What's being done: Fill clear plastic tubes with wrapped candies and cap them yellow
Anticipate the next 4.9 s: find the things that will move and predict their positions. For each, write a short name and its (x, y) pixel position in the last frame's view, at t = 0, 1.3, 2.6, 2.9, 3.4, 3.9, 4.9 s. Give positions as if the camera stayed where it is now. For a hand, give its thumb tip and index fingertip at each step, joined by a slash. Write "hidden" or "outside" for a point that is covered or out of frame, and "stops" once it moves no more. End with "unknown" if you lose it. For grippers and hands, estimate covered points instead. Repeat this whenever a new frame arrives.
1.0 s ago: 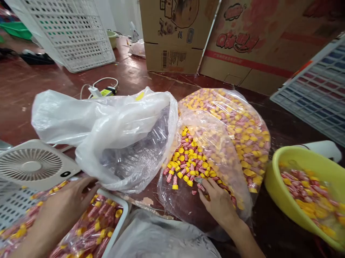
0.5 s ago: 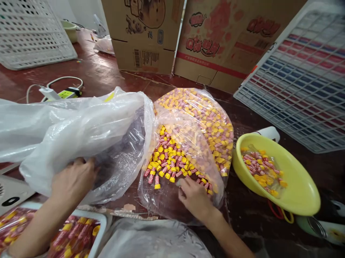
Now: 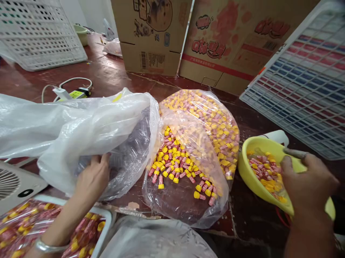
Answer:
pink wrapped candy tube with yellow cap: hidden (164, 191) (113, 163) (112, 172) (145, 193) (125, 187) (137, 200)
pink wrapped candy tube with yellow cap: hidden hidden hidden (169, 182) (160, 187) (135, 181) (147, 193)
left hand: (108, 163)/(108, 155) (169, 199)/(167, 199) (102, 161)/(114, 156) (120, 170)/(125, 163) (158, 194)/(159, 194) (133, 187)/(138, 183) (157, 200)/(153, 202)
right hand: (279, 156)/(278, 155) (163, 196)/(166, 193) (163, 192)/(159, 188) (171, 184)/(168, 185) (159, 197)/(160, 186) (154, 197)/(158, 173) (160, 185)/(161, 184)

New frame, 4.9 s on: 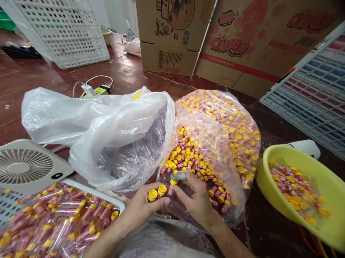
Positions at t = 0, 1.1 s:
left hand: (173, 199)/(168, 200) (101, 185)/(104, 185)
right hand: (176, 184)/(177, 184) (183, 185)/(183, 184)

